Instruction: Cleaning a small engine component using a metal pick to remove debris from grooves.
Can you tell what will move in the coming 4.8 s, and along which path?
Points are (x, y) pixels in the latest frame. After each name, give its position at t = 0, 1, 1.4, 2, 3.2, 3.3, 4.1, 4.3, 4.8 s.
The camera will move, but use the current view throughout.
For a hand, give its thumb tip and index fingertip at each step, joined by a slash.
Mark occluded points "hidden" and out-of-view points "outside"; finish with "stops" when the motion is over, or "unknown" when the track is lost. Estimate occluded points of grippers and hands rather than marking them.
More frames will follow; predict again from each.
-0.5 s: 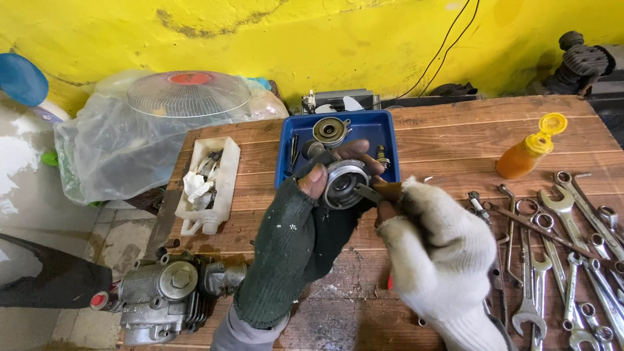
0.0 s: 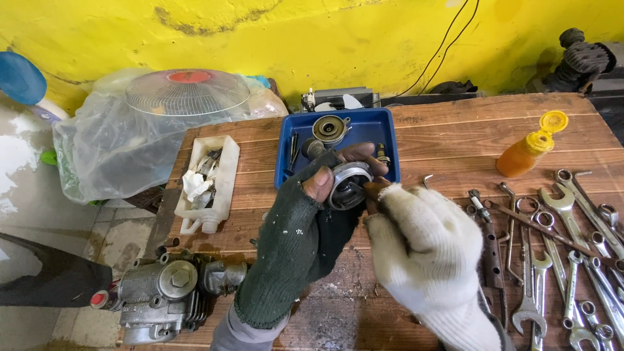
flat metal pick with brown handle: (369, 193) (394, 188) (389, 193) (404, 189) (391, 183) (390, 184) (384, 185) (378, 182) (398, 189)
left hand: (324, 172)/(369, 151) (320, 164)/(367, 144) (318, 167)/(372, 160) (326, 168)/(357, 140) (322, 171)/(358, 138) (322, 172)/(360, 140) (333, 175)/(370, 145) (336, 180)/(372, 148) (335, 196)/(367, 155)
right hand: (382, 209)/(380, 199) (417, 211)/(414, 188) (410, 212)/(408, 197) (419, 200)/(422, 189) (406, 198)/(415, 187) (406, 200)/(414, 194) (407, 204)/(404, 195) (413, 199)/(397, 200) (423, 204)/(422, 186)

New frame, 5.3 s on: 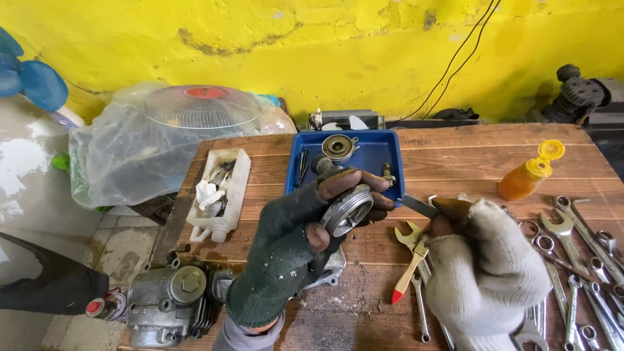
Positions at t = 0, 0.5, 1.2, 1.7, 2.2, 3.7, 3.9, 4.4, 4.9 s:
round threaded metal engine cap: (348, 211) (347, 212) (362, 213) (370, 214) (367, 214) (365, 210) (362, 211) stops
flat metal pick with brown handle: (431, 212) (436, 217) (385, 214) (390, 212) (388, 212) (386, 210) (385, 211) (382, 213) (378, 213)
left hand: (325, 231)/(354, 172) (326, 233)/(360, 178) (359, 229)/(374, 187) (366, 228)/(380, 191) (362, 226)/(375, 189) (357, 226)/(375, 187) (355, 224)/(373, 185) (349, 227)/(370, 185) (352, 221)/(367, 183)
right hand: (445, 222)/(445, 208) (455, 246)/(484, 212) (400, 238)/(403, 238) (403, 235)/(402, 230) (403, 237)/(397, 230) (400, 233)/(398, 229) (401, 234)/(400, 229) (398, 233)/(396, 234) (401, 235)/(392, 235)

